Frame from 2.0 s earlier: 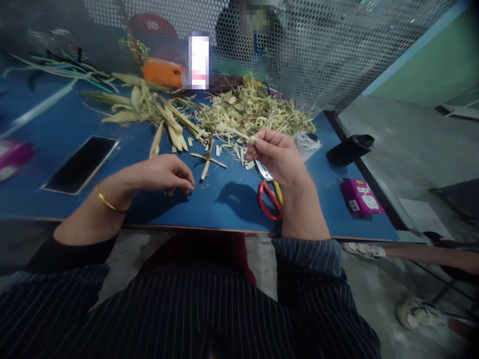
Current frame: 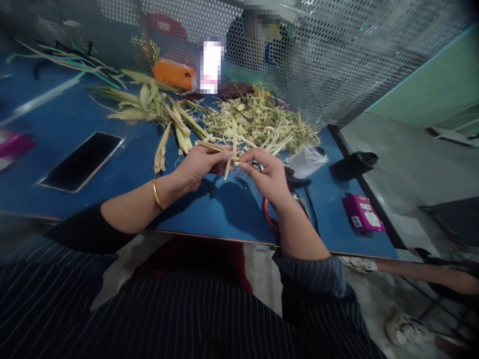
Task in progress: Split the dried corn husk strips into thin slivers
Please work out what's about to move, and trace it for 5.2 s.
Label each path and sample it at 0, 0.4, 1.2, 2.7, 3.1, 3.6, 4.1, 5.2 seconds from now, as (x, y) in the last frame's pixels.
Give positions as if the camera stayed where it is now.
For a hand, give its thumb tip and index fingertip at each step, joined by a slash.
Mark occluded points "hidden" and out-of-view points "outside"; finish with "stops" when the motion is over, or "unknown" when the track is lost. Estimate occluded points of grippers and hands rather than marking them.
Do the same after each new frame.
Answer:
cross-shaped corn husk figure: (231, 157) (233, 158) (235, 161) (237, 159) (239, 162) (236, 165) (239, 165) (232, 166)
small knotted corn husk strip: (238, 163) (240, 158) (238, 160) (244, 159) (249, 158) (247, 160) (249, 159) (244, 160)
left hand: (236, 154)/(236, 152) (238, 155)/(237, 153) (239, 155)/(241, 159) (245, 166)/(241, 159) (247, 170)/(240, 161) (245, 168)/(239, 161) (245, 163)/(241, 157) (243, 166)/(238, 164)
right hand: (241, 163)/(242, 167) (244, 158)/(242, 158) (243, 160)/(244, 163) (244, 157)/(250, 163) (246, 156)/(252, 149) (247, 158)/(250, 158) (249, 156)/(253, 156) (242, 161)/(246, 158)

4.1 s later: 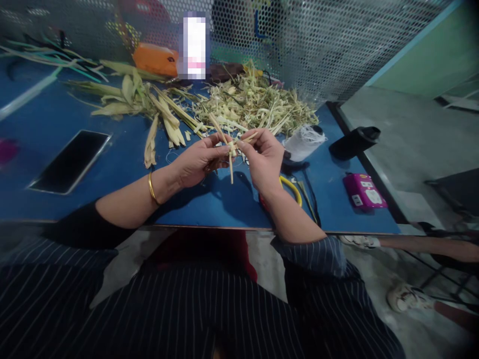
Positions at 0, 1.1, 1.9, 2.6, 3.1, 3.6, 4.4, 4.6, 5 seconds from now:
cross-shaped corn husk figure: (229, 151) (223, 153) (217, 153) (185, 137) (189, 141) (203, 156) (209, 166) (211, 168) (203, 148)
small knotted corn husk strip: (239, 144) (235, 146) (228, 145) (192, 121) (196, 126) (212, 148) (218, 167) (223, 170) (215, 141)
thin pale thread: hidden hidden hidden (205, 171) (205, 173) (212, 158) (212, 154) stops
left hand: (236, 148)/(232, 143) (234, 152)/(229, 151) (226, 146)/(224, 149) (192, 129)/(190, 134) (195, 133)/(196, 138) (212, 153)/(209, 156) (218, 166)/(211, 171) (220, 171)/(216, 174) (215, 144)/(210, 146)
right hand: (240, 140)/(244, 141) (233, 147)/(237, 143) (232, 144)/(235, 135) (211, 163)/(211, 165) (208, 168)/(210, 170) (211, 151)/(220, 155) (218, 151)/(219, 158) (218, 149)/(225, 156) (216, 150)/(223, 159)

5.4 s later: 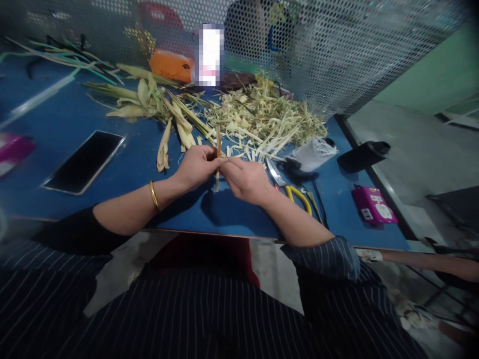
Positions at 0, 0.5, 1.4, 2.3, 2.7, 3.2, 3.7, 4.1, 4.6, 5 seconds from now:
cross-shaped corn husk figure: (223, 162) (228, 170) (214, 152) (228, 177) (220, 154) (210, 149) (212, 154) (222, 170) (219, 153) (213, 156)
small knotted corn husk strip: (235, 159) (240, 171) (225, 147) (239, 178) (236, 150) (222, 142) (225, 149) (234, 170) (235, 149) (238, 164)
thin pale thread: (230, 160) (233, 161) (224, 161) (235, 165) (233, 160) (231, 154) (220, 169) (231, 162) hidden hidden
right hand: (225, 171)/(223, 175) (232, 157)/(239, 162) (228, 162)/(229, 173) (249, 142)/(247, 154) (241, 145)/(244, 154) (242, 145)/(245, 155) (223, 177)/(223, 186) (250, 143)/(249, 156) (236, 153)/(240, 156) (224, 176)/(224, 185)

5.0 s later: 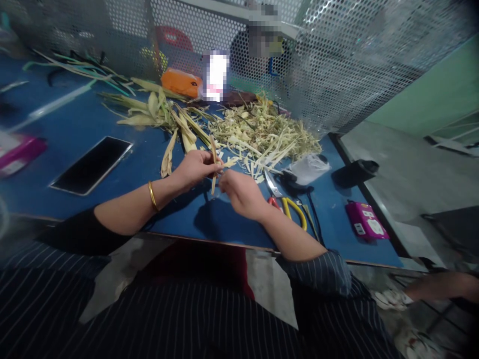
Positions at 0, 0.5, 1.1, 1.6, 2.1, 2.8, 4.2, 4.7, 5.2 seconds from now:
cross-shaped corn husk figure: (216, 166) (230, 189) (214, 157) (229, 183) (220, 167) (219, 164) (216, 162) (226, 175) (224, 178)
small knotted corn husk strip: (239, 174) (242, 192) (225, 152) (241, 186) (229, 168) (230, 163) (228, 157) (238, 176) (233, 181)
thin pale thread: hidden hidden (225, 172) (237, 171) (230, 171) (229, 169) (225, 171) stops
left hand: (228, 168)/(224, 167) (236, 198)/(236, 186) (228, 160)/(220, 155) (236, 193)/(228, 184) (229, 173)/(218, 167) (228, 171)/(217, 165) (229, 164)/(217, 159) (234, 180)/(227, 174) (231, 185)/(223, 179)
right hand: (225, 185)/(225, 193) (243, 157)/(243, 166) (229, 181)/(233, 189) (239, 163)/(243, 173) (236, 172)/(236, 181) (234, 170)/(234, 179) (228, 174)/(230, 181) (233, 170)/(237, 177) (235, 167)/(236, 176)

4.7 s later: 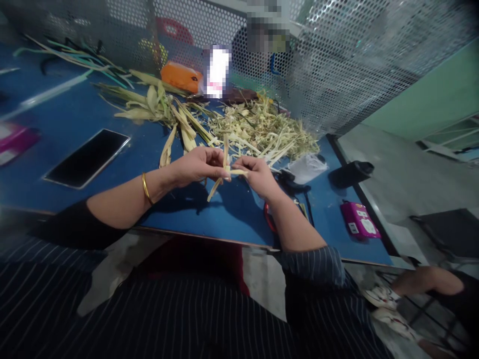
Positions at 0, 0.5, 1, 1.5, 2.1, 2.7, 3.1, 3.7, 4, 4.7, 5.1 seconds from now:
cross-shaped corn husk figure: (225, 172) (223, 175) (218, 159) (217, 161) (228, 176) (216, 158) (216, 162) (221, 167) (217, 164) (209, 160) (210, 159)
small knotted corn husk strip: (237, 173) (232, 178) (231, 156) (235, 166) (239, 179) (225, 151) (223, 155) (230, 158) (230, 159) (220, 159) (222, 156)
red and yellow scissors: (272, 210) (272, 210) (272, 210) (272, 210) (272, 210) (272, 210) (272, 210) (272, 210) (272, 210) (272, 210) (275, 200)
left hand: (233, 176)/(226, 170) (230, 182)/(221, 175) (231, 160)/(218, 158) (226, 164)/(220, 160) (236, 183)/(234, 174) (227, 154)/(225, 157) (221, 157)/(230, 157) unknown
right hand: (232, 167)/(236, 174) (234, 164)/(235, 172) (226, 172)/(230, 180) (225, 176)/(226, 185) (235, 161)/(237, 169) (227, 171)/(231, 178) (235, 166)/(235, 167) (223, 173)/(226, 177) (232, 165)/(235, 171) (269, 150)/(269, 152) (283, 219)/(287, 207)

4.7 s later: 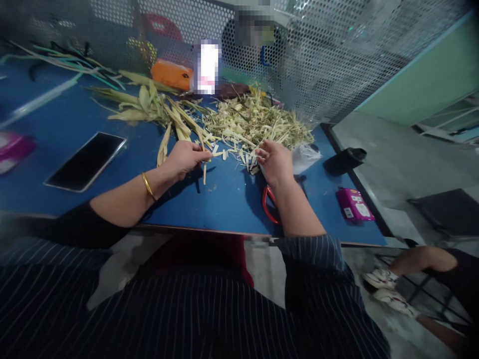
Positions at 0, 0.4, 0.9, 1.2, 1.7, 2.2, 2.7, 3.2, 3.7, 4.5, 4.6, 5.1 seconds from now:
cross-shaped corn husk figure: (205, 157) (207, 155) (205, 150) (201, 145) (205, 149) (205, 151) (205, 151) (210, 150) (214, 155) (215, 158) (215, 156) (196, 129)
small knotted corn husk strip: (216, 155) (218, 151) (215, 147) (211, 139) hidden hidden hidden hidden hidden hidden hidden hidden
red and yellow scissors: (269, 197) (272, 190) (282, 186) (243, 183) (230, 173) (228, 175) (227, 177) (252, 155) (246, 168) (244, 172) (244, 170) (248, 170)
left hand: (214, 156)/(208, 161) (215, 153)/(209, 157) (212, 148)/(206, 154) (209, 142)/(203, 147) (211, 144)/(206, 150) (212, 148)/(209, 152) (212, 149)/(207, 152) (215, 148)/(212, 153) (218, 152)/(221, 159) (219, 155)/(222, 161) (219, 152)/(221, 159) (205, 132)/(201, 125)
right hand: (264, 143)/(264, 144) (281, 209)/(284, 197) (275, 203)/(280, 182) (247, 200)/(242, 181) (221, 184)/(227, 177) (219, 184)/(221, 181) (221, 185)/(223, 188) (245, 167)/(243, 158) (240, 178)/(237, 171) (236, 182)/(238, 182) (237, 179)/(238, 177) (247, 180)/(237, 172)

